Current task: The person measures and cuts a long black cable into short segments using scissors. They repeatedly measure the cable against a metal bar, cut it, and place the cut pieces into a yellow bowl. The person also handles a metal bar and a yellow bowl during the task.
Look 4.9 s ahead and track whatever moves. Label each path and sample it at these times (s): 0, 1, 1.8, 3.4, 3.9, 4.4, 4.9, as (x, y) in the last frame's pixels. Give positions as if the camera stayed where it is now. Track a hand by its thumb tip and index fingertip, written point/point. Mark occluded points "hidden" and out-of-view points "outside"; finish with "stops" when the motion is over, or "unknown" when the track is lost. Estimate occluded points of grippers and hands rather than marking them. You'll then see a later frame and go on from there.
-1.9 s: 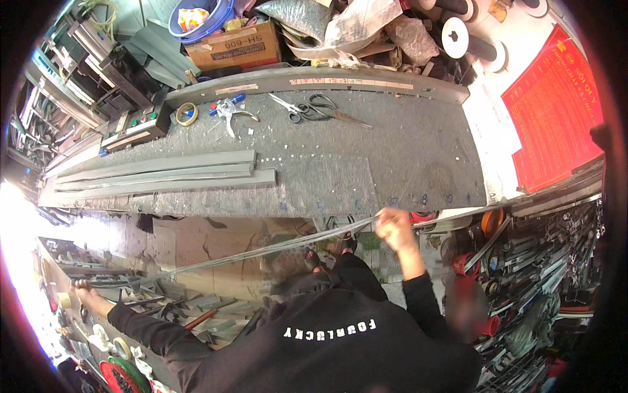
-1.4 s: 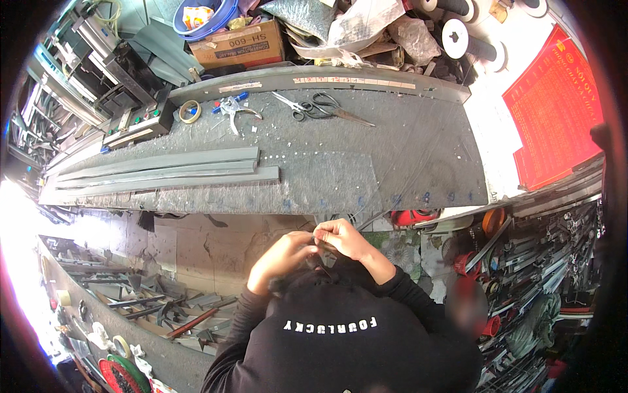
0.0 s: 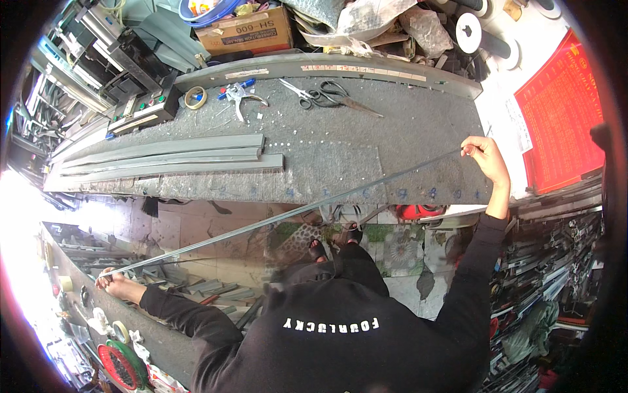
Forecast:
bundle of long dark cords: (289, 213) (319, 222) (311, 217) (310, 214) (279, 155) (279, 174) (273, 139)
silver-bladed scissors with black handles: (303, 94) (303, 94) (303, 94) (303, 94) (301, 92) (320, 191) (325, 141)
left hand: (94, 281)/(96, 284) (314, 230)/(318, 234) (312, 181)/(318, 184) (303, 155)/(314, 155) (281, 160)/(289, 157) (263, 134)/(271, 131) (281, 144)/(288, 142)
right hand: (464, 147)/(464, 152) (324, 207)/(323, 201) (310, 250)/(317, 258) (324, 253)/(327, 258) (304, 100)/(311, 94) (321, 200)/(315, 200) (337, 183)/(318, 187)

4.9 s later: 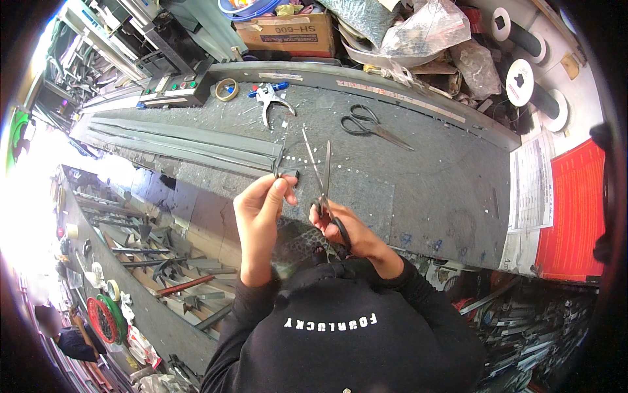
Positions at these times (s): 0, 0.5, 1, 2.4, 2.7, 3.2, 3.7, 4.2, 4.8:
bundle of long dark cords: (277, 172) (290, 188) (292, 193) (225, 207) (198, 228) (223, 244) (236, 238) (169, 246) (157, 236)
silver-bladed scissors with black handles: (324, 192) (331, 192) (335, 198) (360, 150) (313, 118) stops
left hand: (282, 180)/(292, 177) (293, 199)/(301, 195) (295, 202)/(303, 205) (227, 209)/(236, 214) (200, 235)/(208, 237) (188, 227)/(197, 224) (197, 223)/(207, 218) (111, 303)/(108, 293) (112, 245)/(116, 241)
right hand: (327, 233)/(315, 222) (336, 223)/(330, 224) (339, 236)/(340, 241) (343, 175)/(364, 175) (334, 156)/(340, 143) (380, 185)/(386, 180) (414, 130)/(416, 122) (244, 166)/(248, 170) (183, 187)/(189, 190)

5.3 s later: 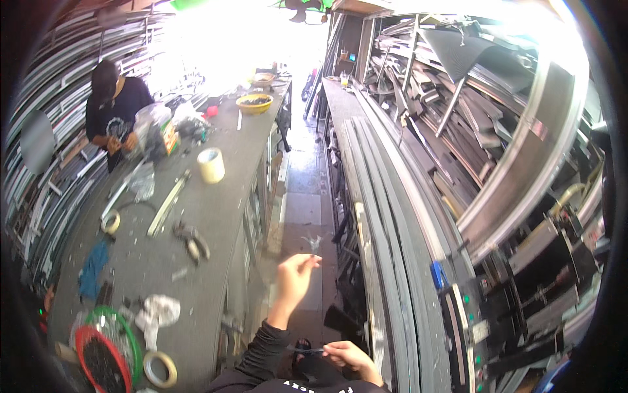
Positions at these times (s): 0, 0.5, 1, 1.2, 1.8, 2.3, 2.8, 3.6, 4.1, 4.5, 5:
bundle of long dark cords: (304, 351) (318, 193) (352, 110) (355, 80) outside outside outside hidden hidden hidden hidden
left hand: (314, 257)/(316, 258) (300, 134)/(303, 139) (306, 91)/(310, 93) (311, 75)/(314, 75) (338, 8)/(341, 5) (344, 60)/(348, 61) (339, 163)/(338, 164) (407, 197)/(406, 202) (420, 207)/(420, 213) (434, 223)/(435, 230) (531, 277)/(537, 287)
right hand: (325, 348)/(323, 356) (352, 214)/(352, 218) (412, 110)/(403, 109) (388, 59)/(388, 55) outside outside outside unknown

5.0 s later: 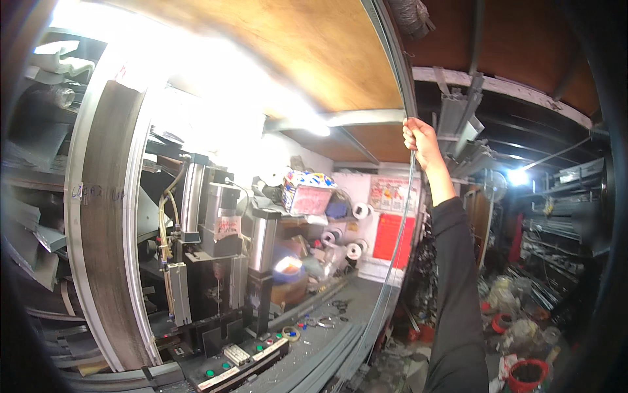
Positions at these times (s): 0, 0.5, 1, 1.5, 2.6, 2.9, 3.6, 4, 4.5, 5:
bundle of long dark cords: (412, 162) (429, 128) (422, 123) (395, 228) (399, 349) (392, 363) (342, 381) (342, 381) (342, 381) (291, 380)
left hand: (280, 318)/(288, 312) (286, 244)/(291, 240) (292, 230)/(297, 225) (281, 357)/(285, 351) unknown
right hand: (408, 120)/(403, 126) (429, 67)/(423, 70) (409, 70)/(406, 76) (396, 227)/(392, 236) outside outside outside outside outside outside

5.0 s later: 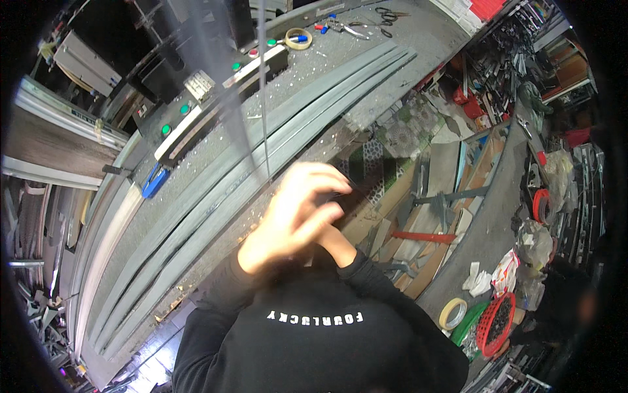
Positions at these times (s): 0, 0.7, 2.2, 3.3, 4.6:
bundle of long dark cords: (263, 128) (228, 165) hidden hidden (106, 391)
long grey strip: (221, 162) (221, 162) (221, 162) (133, 250) (143, 175)
long grey strip: (233, 175) (233, 175) (233, 175) (135, 261) (145, 190)
left hand: (336, 209)/(340, 191) (305, 166)/(285, 173) (169, 271)/(135, 248) (111, 302)/(96, 289) (111, 255)/(94, 240)
right hand: (279, 203)/(275, 205) (330, 188)/(332, 192) (218, 227)/(218, 219) (164, 224)/(143, 207) (159, 165)/(160, 159)

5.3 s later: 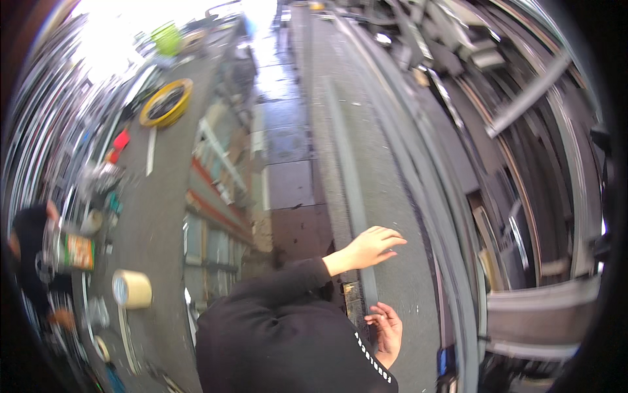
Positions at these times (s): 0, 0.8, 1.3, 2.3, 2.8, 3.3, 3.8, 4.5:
long grey strip: (361, 236) (361, 236) (361, 236) (361, 236) (361, 236) (351, 204) (345, 212) (319, 106)
yellow bowl of small plastic parts: (166, 102) (165, 101) (169, 104) (247, 132) (264, 60) (340, 58) (365, 70) (364, 69)
left hand: (390, 256)/(401, 240) (181, 112)/(175, 111) (160, 120)/(165, 120) (206, 156)/(214, 147) (242, 83)/(243, 80) (319, 67)/(323, 66) (350, 69)/(358, 72) (304, 63)/(324, 56)
right hand: (382, 316)/(380, 306) (358, 256)/(349, 254) (345, 247)/(338, 244) (321, 242)/(314, 240) (292, 121)/(296, 120) (324, 122)/(345, 119) (321, 120)/(335, 118) (304, 62)/(311, 62)

